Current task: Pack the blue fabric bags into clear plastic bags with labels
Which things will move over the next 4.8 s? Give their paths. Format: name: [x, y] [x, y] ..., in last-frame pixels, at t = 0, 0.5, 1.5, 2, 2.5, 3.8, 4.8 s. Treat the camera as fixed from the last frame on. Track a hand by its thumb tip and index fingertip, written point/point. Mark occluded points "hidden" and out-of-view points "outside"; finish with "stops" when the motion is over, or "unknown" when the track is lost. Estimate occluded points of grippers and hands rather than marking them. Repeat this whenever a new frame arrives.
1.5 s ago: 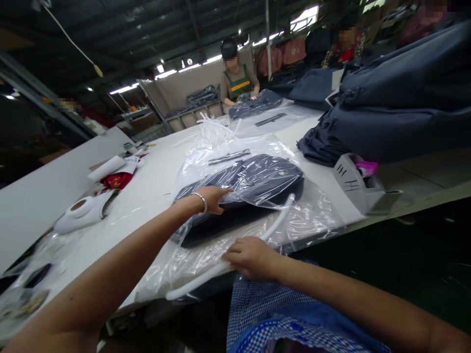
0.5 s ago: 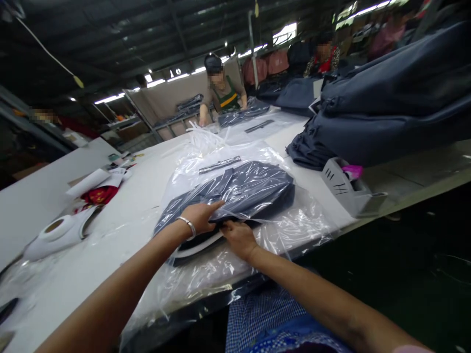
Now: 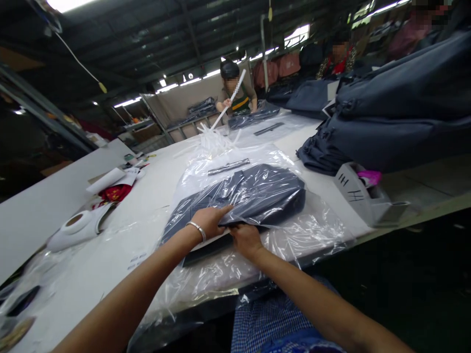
blue fabric bag in clear plastic: [235, 204] [229, 210] [237, 206] [230, 210] [224, 212] stops
left hand: [223, 227]/[232, 205] [222, 241]/[233, 223] [224, 248]/[235, 227] [222, 250]/[232, 228] [229, 254]/[236, 228] [202, 256]/[201, 236] [197, 266]/[196, 245]
right hand: [233, 234]/[227, 229] [239, 244]/[234, 242] unknown

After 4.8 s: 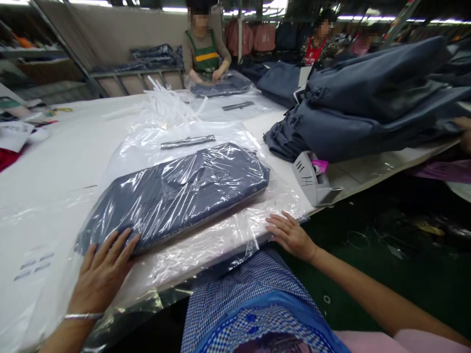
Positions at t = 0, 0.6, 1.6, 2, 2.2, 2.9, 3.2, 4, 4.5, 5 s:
blue fabric bag in clear plastic: [179, 198] [179, 198] [179, 198] [179, 198] [179, 198] [198, 192] [201, 189] stops
left hand: [139, 260]/[138, 235] [135, 258]/[138, 238] [124, 263]/[139, 242] [123, 263]/[140, 243] [119, 264]/[143, 244] [151, 282]/[146, 265] [105, 289]/[121, 266] [90, 235]/[92, 238] [66, 238]/[74, 244] [65, 230]/[79, 230]
right hand: [275, 237]/[266, 228] [290, 236]/[278, 229] [253, 262]/[237, 257] [249, 250]/[241, 252] [236, 211]/[229, 213] [218, 187]/[219, 189] stops

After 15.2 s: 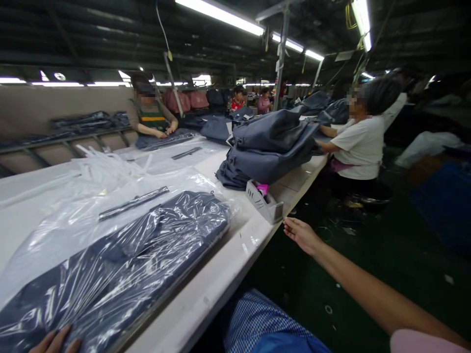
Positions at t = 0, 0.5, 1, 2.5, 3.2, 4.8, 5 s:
blue fabric bag in clear plastic: [121, 270] [121, 270] [121, 270] [121, 270] [121, 270] [121, 270] [137, 270]
strip of clear tape: [283, 221] [293, 225] [189, 288] outside outside hidden hidden
right hand: [286, 218]/[286, 220] [294, 225]/[294, 225] [196, 284]/[194, 289] outside/[48, 339] outside [186, 269]/[187, 276] [179, 269]/[180, 271]

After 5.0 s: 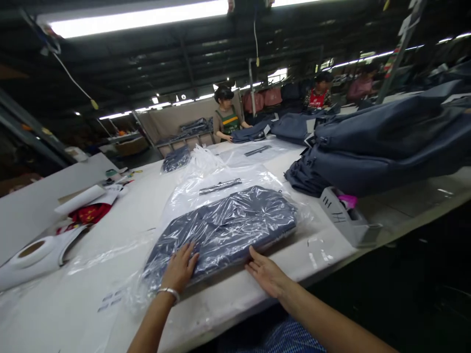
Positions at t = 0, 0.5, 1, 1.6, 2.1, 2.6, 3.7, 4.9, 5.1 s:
blue fabric bag in clear plastic: [223, 235] [225, 235] [237, 239] [180, 232] [231, 251] [233, 251] [238, 258] stops
white barcode label sheet: [99, 316] [99, 316] [99, 316] [99, 316] [99, 316] [99, 316] outside outside outside
left hand: [198, 255]/[198, 242] [222, 258]/[231, 234] [228, 274]/[236, 238] [147, 269]/[142, 260] [219, 282]/[220, 275] [209, 291]/[213, 280] outside outside outside
right hand: [251, 248]/[248, 250] [254, 260]/[251, 246] [260, 228]/[250, 227] [229, 193]/[227, 192] [220, 204]/[220, 195] [239, 242]/[231, 221] outside outside outside

